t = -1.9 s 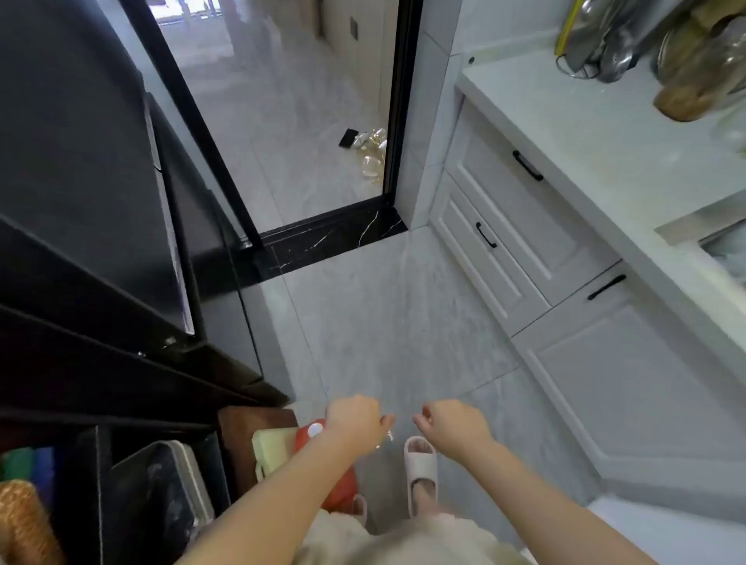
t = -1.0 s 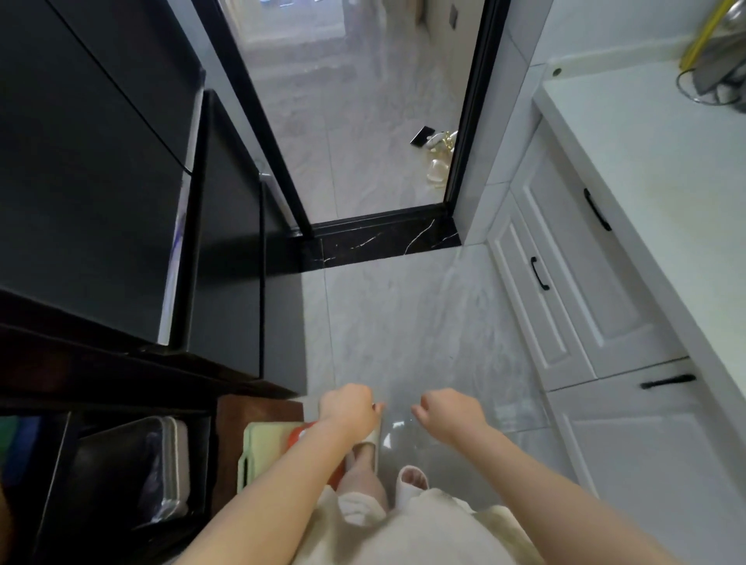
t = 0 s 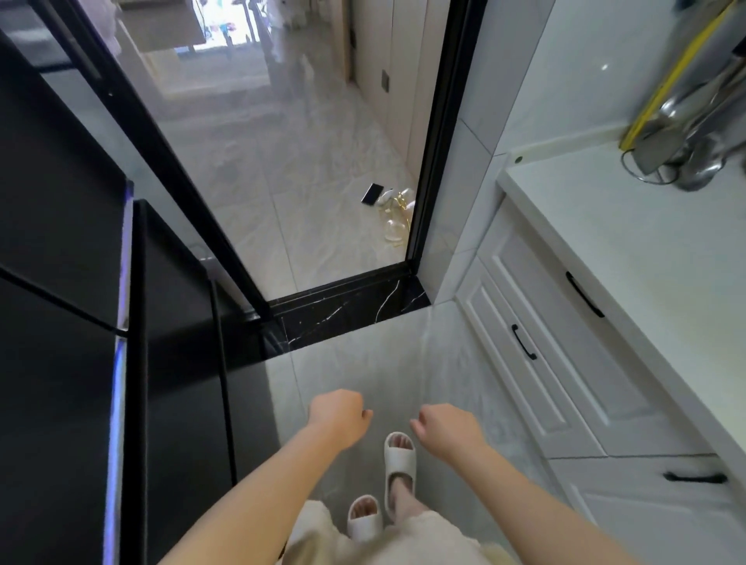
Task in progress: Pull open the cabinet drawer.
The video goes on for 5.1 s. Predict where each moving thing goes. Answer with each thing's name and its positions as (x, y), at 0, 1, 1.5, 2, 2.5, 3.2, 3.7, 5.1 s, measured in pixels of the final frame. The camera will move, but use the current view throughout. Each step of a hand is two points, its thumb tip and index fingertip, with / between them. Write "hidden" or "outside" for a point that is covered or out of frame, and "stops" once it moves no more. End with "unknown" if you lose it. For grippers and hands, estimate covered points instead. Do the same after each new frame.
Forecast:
white cabinet drawer with wire rack: (577, 332) (577, 332) (577, 332) (577, 332) (577, 332) (577, 332) hidden (553, 313)
left hand: (366, 403)/(350, 414) (423, 272)/(406, 277) (456, 278)/(443, 278) (500, 300)/(486, 296) (531, 314)/(510, 311) (559, 297)/(576, 292) (553, 305)/(573, 296) (543, 307)/(546, 299)
right hand: (414, 416)/(426, 424) (449, 309)/(455, 324) (478, 312)/(474, 330) (520, 331)/(512, 346) (555, 347)/(549, 361) (567, 313)/(585, 319) (563, 305)/(581, 312) (547, 313)/(564, 312)

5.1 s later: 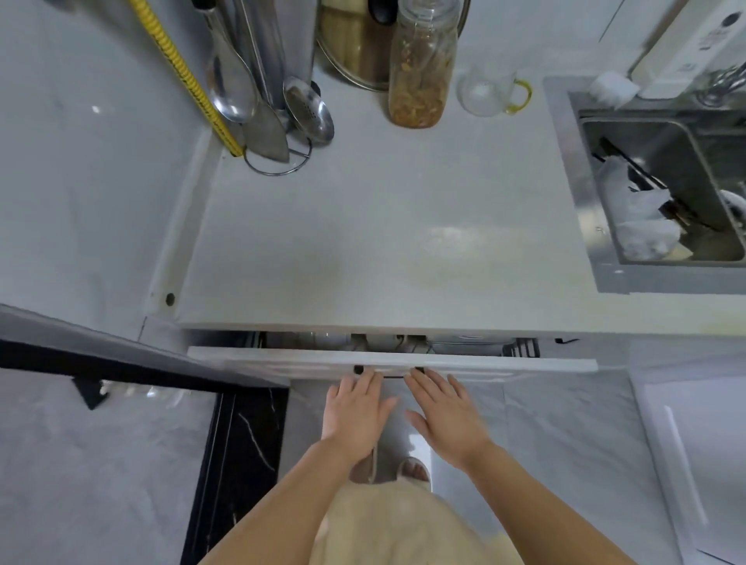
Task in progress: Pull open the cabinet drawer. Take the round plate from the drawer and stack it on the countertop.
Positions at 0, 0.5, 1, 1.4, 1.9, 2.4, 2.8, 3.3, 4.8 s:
white cabinet drawer with wire rack: (393, 361) (395, 387) (396, 420) (392, 458) (393, 460) (364, 463) stops
round white plate: hidden (491, 432) (491, 432) (491, 432) (491, 432) (491, 432) (497, 429) (491, 423) (282, 293)
left hand: (392, 395)/(378, 369) (386, 418)/(392, 385) (392, 470)/(396, 459) (392, 515)/(402, 503) (398, 547)/(404, 538) (421, 523)/(412, 536) (451, 444)/(439, 426) (440, 416)/(431, 393) (208, 305)/(205, 280)
right hand: (405, 406)/(406, 370) (456, 415)/(446, 390) (451, 472)/(449, 458) (455, 520)/(453, 512) (456, 552)/(452, 541) (492, 525)/(480, 522) (543, 453)/(546, 451) (534, 436)/(536, 425) (345, 293)/(343, 266)

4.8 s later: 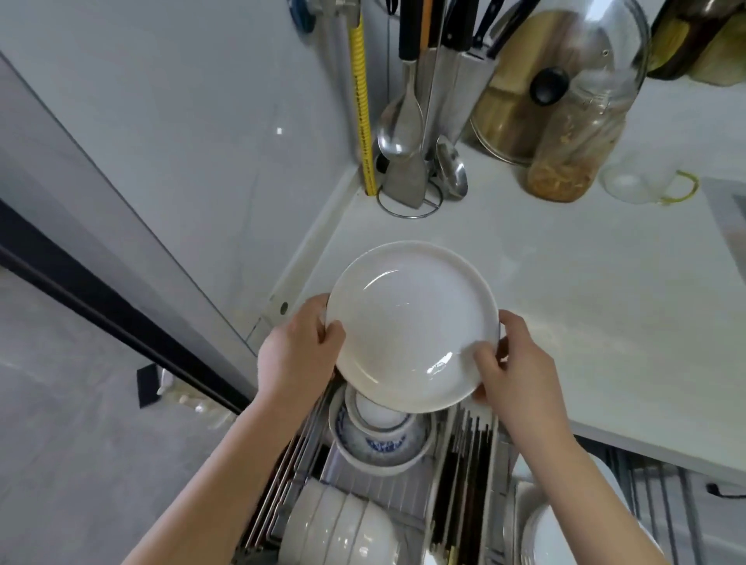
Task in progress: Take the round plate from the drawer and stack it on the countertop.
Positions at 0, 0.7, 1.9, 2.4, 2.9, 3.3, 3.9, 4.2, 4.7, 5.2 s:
round white plate: (413, 326) (379, 269) stops
round white plate: (577, 536) (577, 536) (577, 536) outside outside outside (535, 544) (463, 437) (392, 269) (381, 258)
left hand: (333, 319)/(335, 293) (327, 263)/(323, 269) (503, 452)/(489, 430) (553, 540)/(534, 521) (537, 545)/(524, 521) (524, 542)/(516, 538) (434, 499)/(438, 483) (368, 404)/(373, 383) (305, 259)/(318, 246) (309, 261)/(315, 261)
right hand: (483, 344)/(483, 314) (437, 280)/(437, 279) (558, 456)/(549, 433) outside outside/(674, 562) outside/(680, 564) (649, 555)/(634, 535) (566, 434)/(562, 419) (477, 274)/(471, 260) (454, 264)/(447, 264)

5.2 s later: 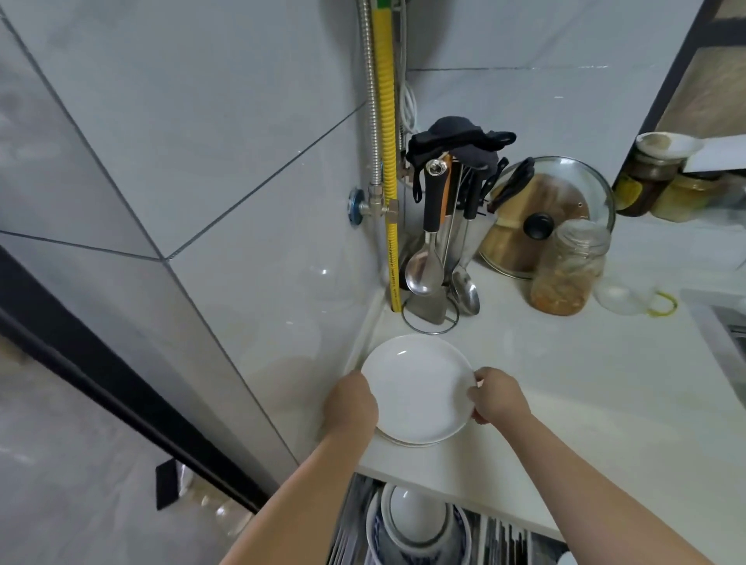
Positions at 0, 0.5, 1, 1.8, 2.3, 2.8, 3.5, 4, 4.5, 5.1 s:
round white plate: outside outside outside outside outside outside outside outside (434, 432) (415, 388)
left hand: (357, 392)/(360, 389) (355, 393)/(359, 387) (359, 401)/(358, 397) outside outside outside outside outside/(442, 564) (360, 442)/(365, 410) (357, 400)/(361, 396)
right hand: (481, 395)/(473, 391) (471, 396)/(464, 397) (471, 400)/(469, 397) outside outside outside outside outside (514, 448)/(504, 421) (477, 396)/(467, 381)

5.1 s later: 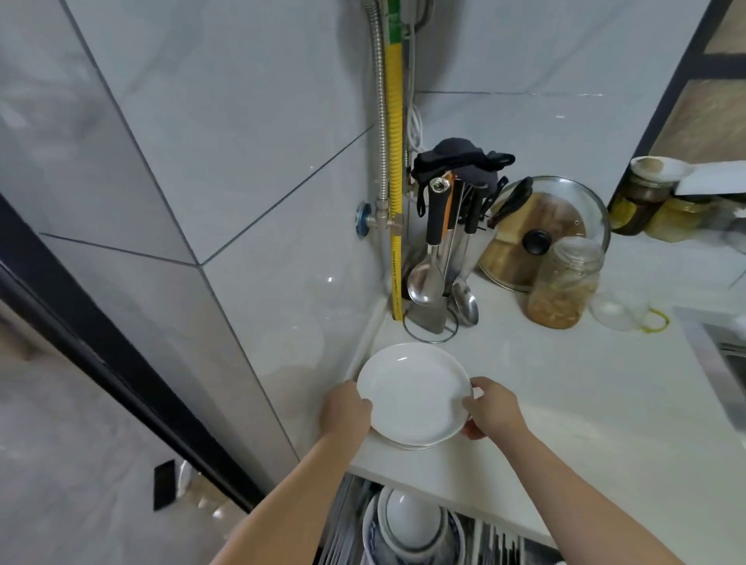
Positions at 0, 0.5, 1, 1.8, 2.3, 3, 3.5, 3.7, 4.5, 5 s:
round white plate: outside outside outside outside outside outside outside outside (453, 479) (418, 381)
left hand: (358, 403)/(362, 399) (359, 393)/(356, 394) (375, 406)/(360, 398) outside outside outside outside outside (378, 521)/(391, 516) (356, 397)/(372, 389)
right hand: (473, 403)/(463, 388) (468, 403)/(457, 390) (476, 410)/(477, 396) outside outside outside outside outside (536, 508)/(527, 473) (479, 394)/(472, 367)

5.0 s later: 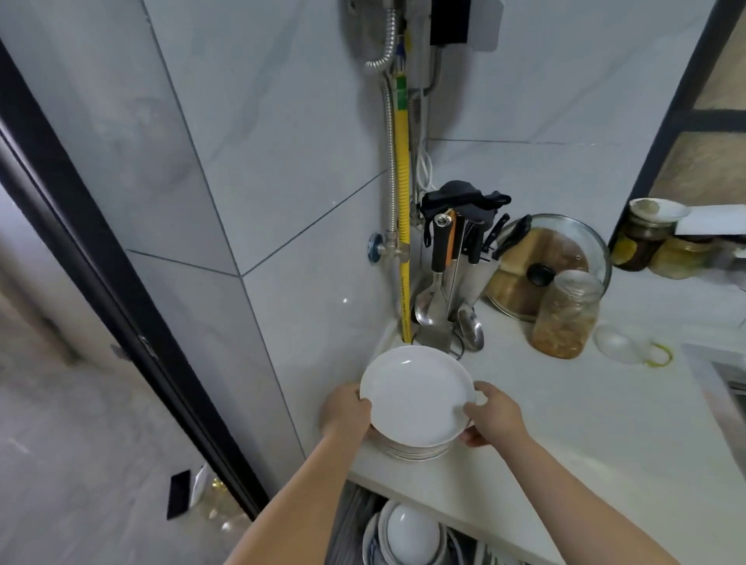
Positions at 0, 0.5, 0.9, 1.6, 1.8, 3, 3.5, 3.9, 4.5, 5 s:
round white plate: outside outside outside outside outside outside outside outside (430, 485) (412, 389)
left hand: (360, 404)/(375, 399) (359, 404)/(360, 406) (369, 404)/(366, 410) outside outside outside outside outside (353, 470)/(362, 452) (361, 400)/(376, 387)
right hand: (472, 409)/(468, 385) (464, 412)/(461, 393) (462, 417)/(466, 411) outside outside outside outside outside (486, 490)/(478, 476) (473, 409)/(464, 401)

